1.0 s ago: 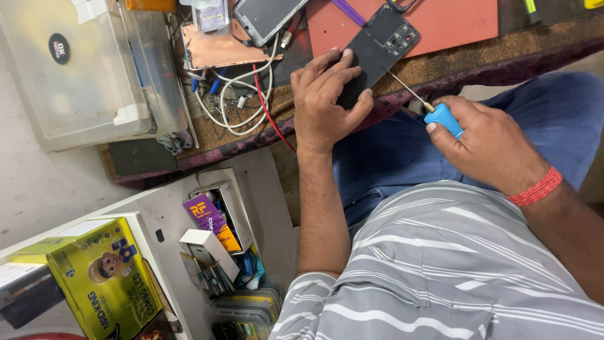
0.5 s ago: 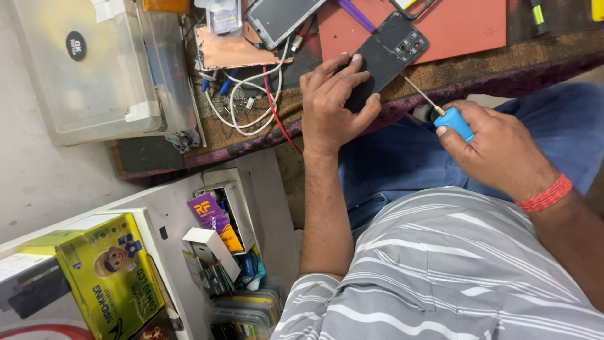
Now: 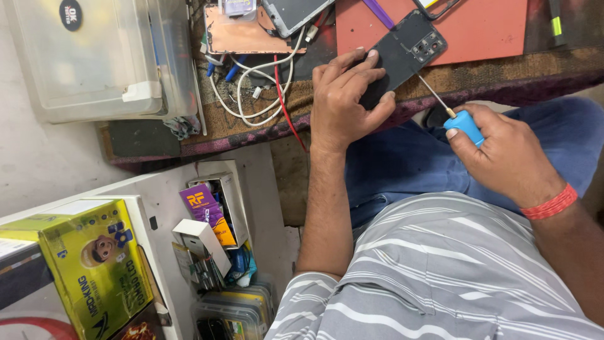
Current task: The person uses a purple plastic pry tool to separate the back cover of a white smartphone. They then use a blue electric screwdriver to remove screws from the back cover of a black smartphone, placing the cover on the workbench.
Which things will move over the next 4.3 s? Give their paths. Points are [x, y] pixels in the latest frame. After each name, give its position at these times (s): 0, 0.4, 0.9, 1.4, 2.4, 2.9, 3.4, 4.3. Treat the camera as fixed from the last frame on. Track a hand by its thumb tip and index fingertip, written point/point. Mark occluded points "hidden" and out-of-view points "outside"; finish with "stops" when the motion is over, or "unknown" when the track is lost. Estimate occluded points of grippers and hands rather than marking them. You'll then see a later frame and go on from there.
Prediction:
blue electric screwdriver: [462, 126] [460, 127] [451, 116] [460, 122] [461, 120] [457, 123] [455, 124] [464, 120]
right hand: [450, 133]/[456, 112] [449, 133]/[456, 112] [442, 119]/[452, 97] [450, 128]/[459, 110] [448, 128]/[453, 111] [448, 129]/[451, 112] [445, 131]/[448, 114] [454, 124]/[463, 106]

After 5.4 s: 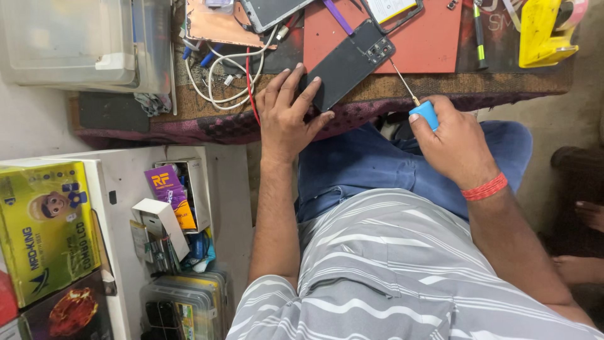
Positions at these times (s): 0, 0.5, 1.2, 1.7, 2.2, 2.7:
blue electric screwdriver: [424, 113] [428, 112] [431, 114] [430, 111] [409, 125] [406, 129]
left hand: [333, 115]/[317, 80] [337, 98]/[321, 74] stops
right hand: [415, 116]/[423, 106] [420, 113]/[430, 106] [422, 117]/[433, 105] [422, 113]/[434, 103] [399, 131]/[407, 118] [396, 133]/[404, 118]

